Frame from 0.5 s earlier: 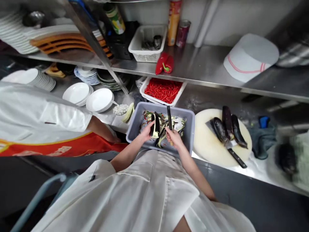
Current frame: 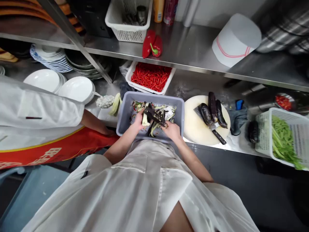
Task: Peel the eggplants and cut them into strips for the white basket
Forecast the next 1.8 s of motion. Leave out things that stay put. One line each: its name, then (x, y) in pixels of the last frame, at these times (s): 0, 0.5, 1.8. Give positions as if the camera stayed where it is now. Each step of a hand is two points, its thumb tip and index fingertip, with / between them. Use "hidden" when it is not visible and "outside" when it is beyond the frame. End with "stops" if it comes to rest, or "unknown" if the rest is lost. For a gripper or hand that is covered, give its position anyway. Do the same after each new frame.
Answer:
dark metal peeler: (155, 117) (165, 118) (165, 104)
right hand: (162, 125)/(164, 125) (165, 119)/(168, 121) (159, 113)/(162, 118)

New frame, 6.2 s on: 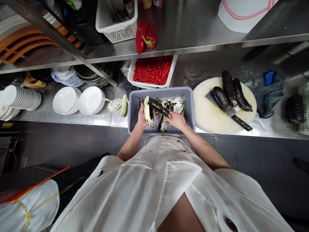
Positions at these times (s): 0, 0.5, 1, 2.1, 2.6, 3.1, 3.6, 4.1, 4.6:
dark metal peeler: (158, 107) (160, 107) (162, 101) (166, 101) (160, 110) (161, 101) (156, 111) (163, 106) (155, 109)
long eggplant: (148, 110) (158, 119) hidden (154, 112) (156, 118) (157, 113) (148, 107) (146, 108) (144, 107)
left hand: (143, 104)/(153, 106) (157, 111)/(163, 115) unknown
right hand: (164, 117)/(168, 117) (171, 114)/(171, 113) (161, 114)/(166, 116) (165, 113)/(169, 116) (170, 116)/(171, 116) (160, 114)/(165, 116) (164, 120)/(167, 120) stops

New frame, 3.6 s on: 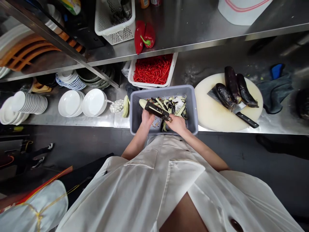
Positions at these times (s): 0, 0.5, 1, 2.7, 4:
dark metal peeler: (157, 111) (164, 106) (157, 109) (168, 112) (220, 87)
long eggplant: (149, 107) (147, 108) (145, 107) hidden (124, 109)
long eggplant: (225, 96) (225, 96) (225, 96) (225, 96) (213, 93)
left hand: (148, 102)/(153, 101) (135, 104)/(148, 98) (136, 105)/(147, 97) unknown
right hand: (166, 120)/(168, 120) (169, 118)/(169, 118) (166, 117)/(168, 118) (165, 123)/(171, 126) (218, 104)/(219, 104)

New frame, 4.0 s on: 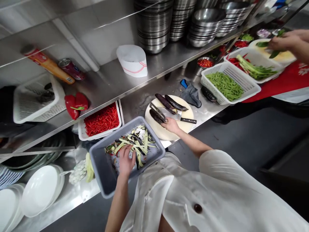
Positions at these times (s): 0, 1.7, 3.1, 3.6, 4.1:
dark metal peeler: (157, 111) (131, 141) (126, 167) (133, 140) (125, 147)
long eggplant: (157, 117) (102, 156) hidden (126, 165) (114, 155)
left hand: (130, 152)/(129, 148) (106, 159)/(103, 153) unknown
right hand: (164, 123)/(165, 122) (135, 156)/(141, 159) (140, 157)/(138, 155) (139, 148)/(142, 147) (132, 157)/(137, 155)

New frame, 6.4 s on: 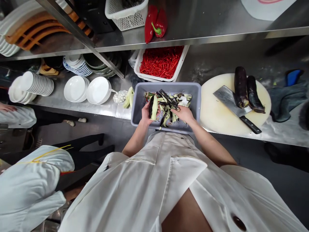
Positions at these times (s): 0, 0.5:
dark metal peeler: (168, 100) (160, 112)
long eggplant: (153, 108) (161, 108)
left hand: (150, 101)/(157, 103) (159, 102)/(163, 104)

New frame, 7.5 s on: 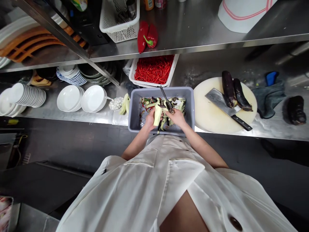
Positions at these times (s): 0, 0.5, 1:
dark metal peeler: (167, 100) (170, 105) (158, 109)
long eggplant: (157, 115) (152, 119) (146, 113)
left hand: (157, 107)/(162, 109) (153, 113)/(154, 113) (147, 118)/(145, 112)
right hand: (165, 112)/(168, 114) (173, 115)/(173, 118) (160, 122)/(164, 122)

